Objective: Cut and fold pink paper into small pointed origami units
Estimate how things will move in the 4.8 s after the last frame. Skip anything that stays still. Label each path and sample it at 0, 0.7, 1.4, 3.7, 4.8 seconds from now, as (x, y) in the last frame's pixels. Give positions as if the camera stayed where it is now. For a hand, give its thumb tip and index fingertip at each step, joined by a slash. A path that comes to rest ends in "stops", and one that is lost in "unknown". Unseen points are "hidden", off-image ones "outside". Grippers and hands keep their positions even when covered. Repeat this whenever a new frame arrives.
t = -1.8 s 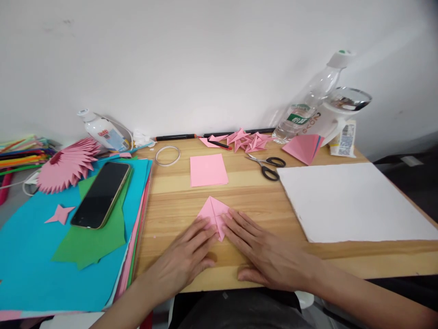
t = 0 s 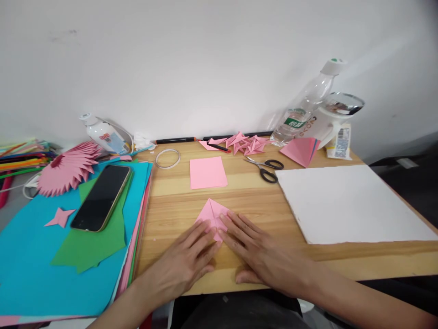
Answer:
left hand: (215, 267)/(221, 245) (215, 265)/(220, 242) (216, 265)/(222, 251) (221, 251)/(224, 237) (208, 243)/(215, 232)
right hand: (235, 279)/(217, 233) (237, 281)/(217, 235) (234, 244)/(222, 238) unknown

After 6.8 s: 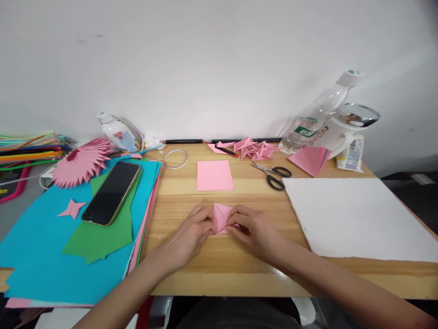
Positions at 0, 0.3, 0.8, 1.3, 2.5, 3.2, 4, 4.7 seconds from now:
left hand: (215, 230)/(220, 241) (216, 232)/(217, 238) (213, 229)/(212, 238) (212, 227)/(210, 239) (210, 228)/(215, 228) (213, 225)/(217, 226) (212, 220)/(207, 228) (204, 220)/(205, 219)
right hand: (229, 227)/(229, 232) (230, 225)/(229, 228) (229, 223)/(232, 224) (229, 223)/(233, 225) (232, 220)/(230, 225) (242, 247)/(225, 233) (237, 240)/(224, 230) (235, 241)/(226, 232)

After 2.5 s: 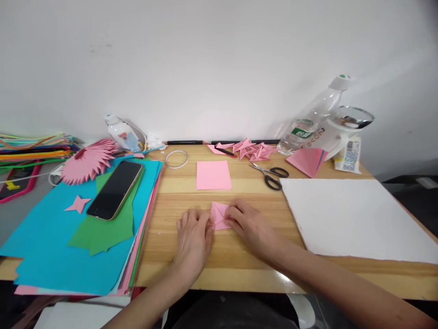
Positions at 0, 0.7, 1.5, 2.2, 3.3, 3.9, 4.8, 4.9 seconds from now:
left hand: (208, 225)/(212, 225) (211, 222)/(215, 223) (210, 217)/(205, 225) (202, 217)/(203, 216) (213, 243)/(225, 231) (231, 251)/(226, 228) stops
right hand: (230, 217)/(227, 222) (238, 243)/(222, 229) (234, 236)/(222, 227) (232, 238)/(223, 229) (242, 229)/(228, 225) (243, 235)/(227, 224) (242, 234)/(238, 236) (241, 231)/(237, 233)

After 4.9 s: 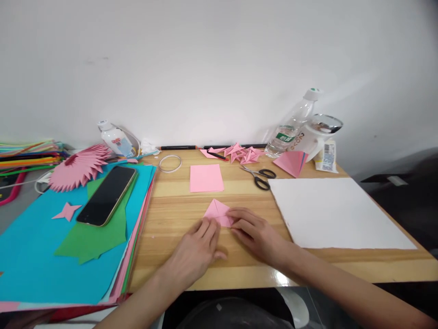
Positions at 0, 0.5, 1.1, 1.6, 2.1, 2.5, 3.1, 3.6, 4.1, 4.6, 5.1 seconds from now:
folded pink origami paper: (219, 214) (223, 210) (225, 217) (226, 219) stops
left hand: (227, 253)/(221, 226) (221, 243)/(218, 220) (219, 238)/(220, 223) (219, 238)/(218, 227) (221, 236)/(219, 226) (220, 233)/(219, 225) stops
right hand: (234, 230)/(229, 232) (234, 213)/(233, 218) (229, 207)/(225, 205) (226, 207)/(218, 208) (226, 215)/(221, 220) (225, 215)/(224, 223) (226, 212)/(222, 217) (226, 215)/(214, 212) (224, 214)/(223, 223) (224, 214)/(222, 222) (227, 214)/(229, 225)

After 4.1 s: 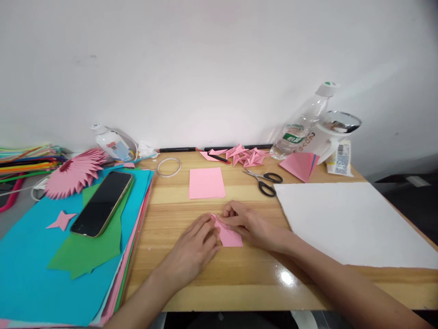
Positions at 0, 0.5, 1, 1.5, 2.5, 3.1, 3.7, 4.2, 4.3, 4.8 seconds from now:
folded pink origami paper: (228, 232) (228, 233) (227, 233) (228, 233) (228, 234) (231, 233) (231, 232) (224, 238) (222, 230) (216, 210)
left hand: (220, 245)/(221, 236) (219, 245)/(220, 236) (219, 245)/(220, 235) (218, 245)/(221, 233) (217, 243)/(219, 231) (219, 239)/(222, 221) (227, 242)/(228, 225) (218, 237)/(213, 241) (223, 231)/(210, 235) (218, 203)/(210, 222)
right hand: (226, 225)/(224, 235) (226, 226)/(223, 234) (229, 225)/(231, 237) (228, 227)/(230, 239) (230, 227)/(227, 232) (242, 233)/(242, 240) (249, 235)/(240, 232) (231, 227)/(229, 228) (227, 221)/(225, 216) (215, 203)/(224, 195)

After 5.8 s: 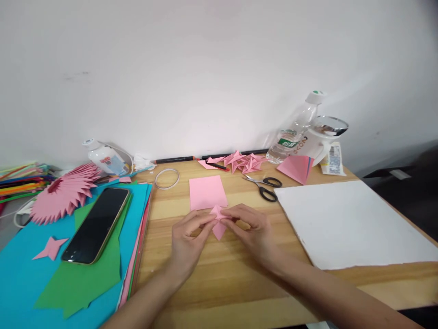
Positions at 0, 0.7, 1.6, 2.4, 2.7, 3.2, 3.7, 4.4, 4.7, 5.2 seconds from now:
folded pink origami paper: (218, 221) (219, 231) (219, 236) (216, 230) (214, 234) (214, 235) (217, 236) (219, 209) (215, 210) (217, 217)
left hand: (215, 221)/(220, 219) (218, 221)/(215, 217) (221, 224)/(219, 229) (221, 220)/(219, 221) (222, 221)/(218, 229) (224, 224)/(217, 232) (218, 219)/(216, 240) (221, 222)/(209, 195) (222, 219)/(219, 235) (225, 223)/(222, 235)
right hand: (224, 219)/(219, 214) (221, 223)/(214, 218) (220, 224)/(219, 226) (223, 221)/(217, 216) (223, 219)/(219, 224) (222, 220)/(226, 232) (220, 219)/(228, 231) (225, 217)/(230, 215) (222, 219)/(223, 219) (221, 220)/(229, 228)

